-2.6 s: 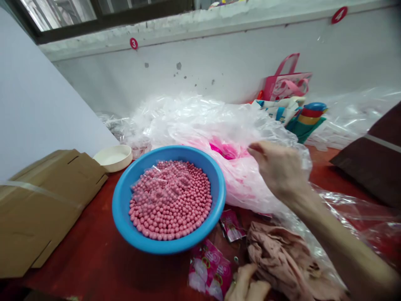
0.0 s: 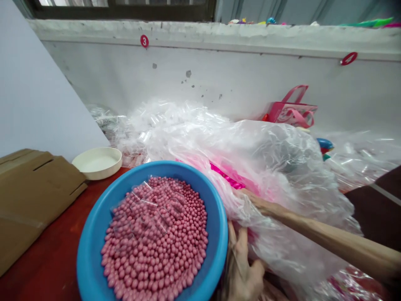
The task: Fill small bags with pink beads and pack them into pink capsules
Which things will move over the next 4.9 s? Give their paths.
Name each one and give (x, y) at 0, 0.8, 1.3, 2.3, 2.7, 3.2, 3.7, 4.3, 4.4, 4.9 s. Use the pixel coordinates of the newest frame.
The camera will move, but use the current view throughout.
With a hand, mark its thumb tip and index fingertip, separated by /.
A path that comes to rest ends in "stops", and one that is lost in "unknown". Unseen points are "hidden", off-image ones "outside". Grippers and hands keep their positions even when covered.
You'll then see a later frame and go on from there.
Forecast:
small clear container of pink beads: hidden hidden hidden hidden hidden hidden hidden (143, 240) (142, 239) (152, 246)
handful of bright pink plastic caps: hidden (245, 162) (194, 214) (178, 250) stops
left hand: (253, 259)/(242, 224) (267, 288)/(256, 254) outside/(269, 277) unknown

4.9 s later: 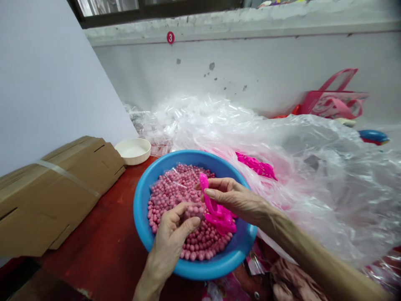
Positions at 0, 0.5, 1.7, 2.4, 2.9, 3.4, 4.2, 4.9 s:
small clear container of pink beads: (194, 212) (191, 214) (194, 217) (197, 225) (194, 226) (197, 227) (196, 229) (196, 233)
bright pink hinged plastic cap: (205, 189) (207, 193) (201, 205) (203, 214) (195, 212) (197, 213) (196, 214) (195, 218)
left hand: (199, 215)/(201, 209) (198, 216)/(199, 210) (200, 220)/(205, 216) (205, 226)/(202, 235) (200, 222)/(207, 230) (202, 222)/(205, 232) (204, 224)/(205, 235) (203, 224)/(205, 237)
right hand: (204, 192)/(203, 196) (199, 191)/(205, 195) (208, 214)/(206, 212) (218, 223)/(198, 211) (208, 217)/(195, 210) (207, 216)/(197, 217) (212, 220)/(192, 206) (210, 221)/(191, 211)

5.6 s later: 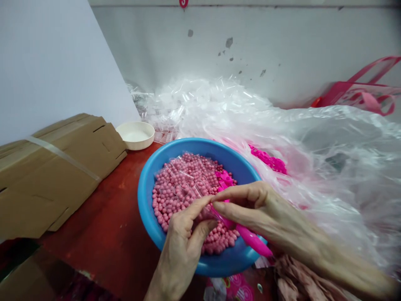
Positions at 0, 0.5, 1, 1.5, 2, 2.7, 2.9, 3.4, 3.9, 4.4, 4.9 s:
small clear container of pink beads: (206, 217) (203, 214) (209, 222) (205, 216) (203, 215) (206, 221) (213, 223) (209, 228) (210, 227) (211, 225) (205, 224)
bright pink hinged plastic cap: (239, 229) (229, 222) (229, 212) (216, 202) (210, 201) (216, 202) (216, 200) (214, 205) (215, 209) (216, 209) (207, 206)
left hand: (213, 216)/(217, 193) (211, 215)/(216, 197) (213, 224)/(224, 220) (215, 217)/(216, 211) (214, 218)/(218, 209) (217, 226)/(217, 210) (217, 217)/(218, 208) (226, 237)/(219, 227) (223, 230)/(226, 215) (217, 226)/(224, 213) (215, 224)/(218, 219)
right hand: (214, 204)/(212, 220) (244, 226)/(221, 207) (230, 226)/(234, 230) (227, 210)/(221, 209) (219, 200)/(216, 215) (220, 210)/(221, 217) (217, 207)/(221, 216) (218, 210)/(220, 219) (229, 221)/(215, 218) (232, 219)/(217, 209) (239, 219)/(218, 200)

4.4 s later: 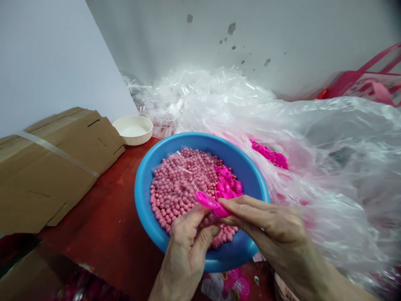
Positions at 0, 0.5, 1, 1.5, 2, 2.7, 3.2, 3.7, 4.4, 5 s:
small clear container of pink beads: (208, 222) (202, 220) (204, 221) (207, 220) (217, 213) (208, 222) (206, 223) (210, 225) (205, 221) (211, 225)
bright pink hinged plastic cap: (213, 206) (203, 203) (205, 203) (209, 203) (221, 188) (214, 200) (212, 205) (214, 209) (211, 206) (215, 205)
left hand: (215, 222)/(222, 209) (213, 220)/(216, 215) (219, 225)/(222, 212) (221, 224)/(224, 219) (217, 214)/(226, 203) (226, 233)/(221, 214) (222, 230)/(223, 221) (220, 226)/(223, 223) (218, 220)/(221, 220) (225, 234)/(223, 226)
right hand: (230, 216)/(214, 206) (237, 216)/(215, 197) (238, 215)/(215, 202) (229, 207)/(216, 201) (228, 195)/(222, 191) (229, 211)/(220, 218) (228, 213)/(222, 218) (243, 229)/(222, 217) (233, 215)/(217, 225) (241, 225)/(223, 207)

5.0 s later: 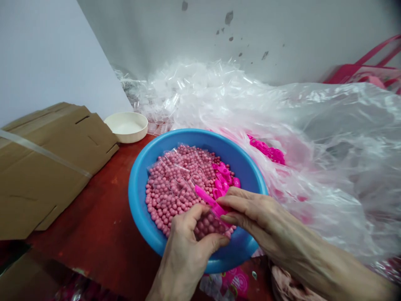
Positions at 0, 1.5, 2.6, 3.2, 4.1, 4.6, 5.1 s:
small clear container of pink beads: (209, 225) (212, 225) (215, 237) (221, 234) (221, 237) (218, 233) (216, 228)
bright pink hinged plastic cap: (213, 204) (212, 205) hidden (248, 218) (231, 227) (219, 215) hidden
left hand: (224, 234)/(222, 226) (220, 231)/(219, 228) (229, 252)/(225, 235) (233, 238)/(231, 226) (237, 233)/(241, 233) (231, 230)/(233, 222) (225, 225)/(228, 219)
right hand: (240, 224)/(222, 206) (223, 214)/(226, 223) unknown

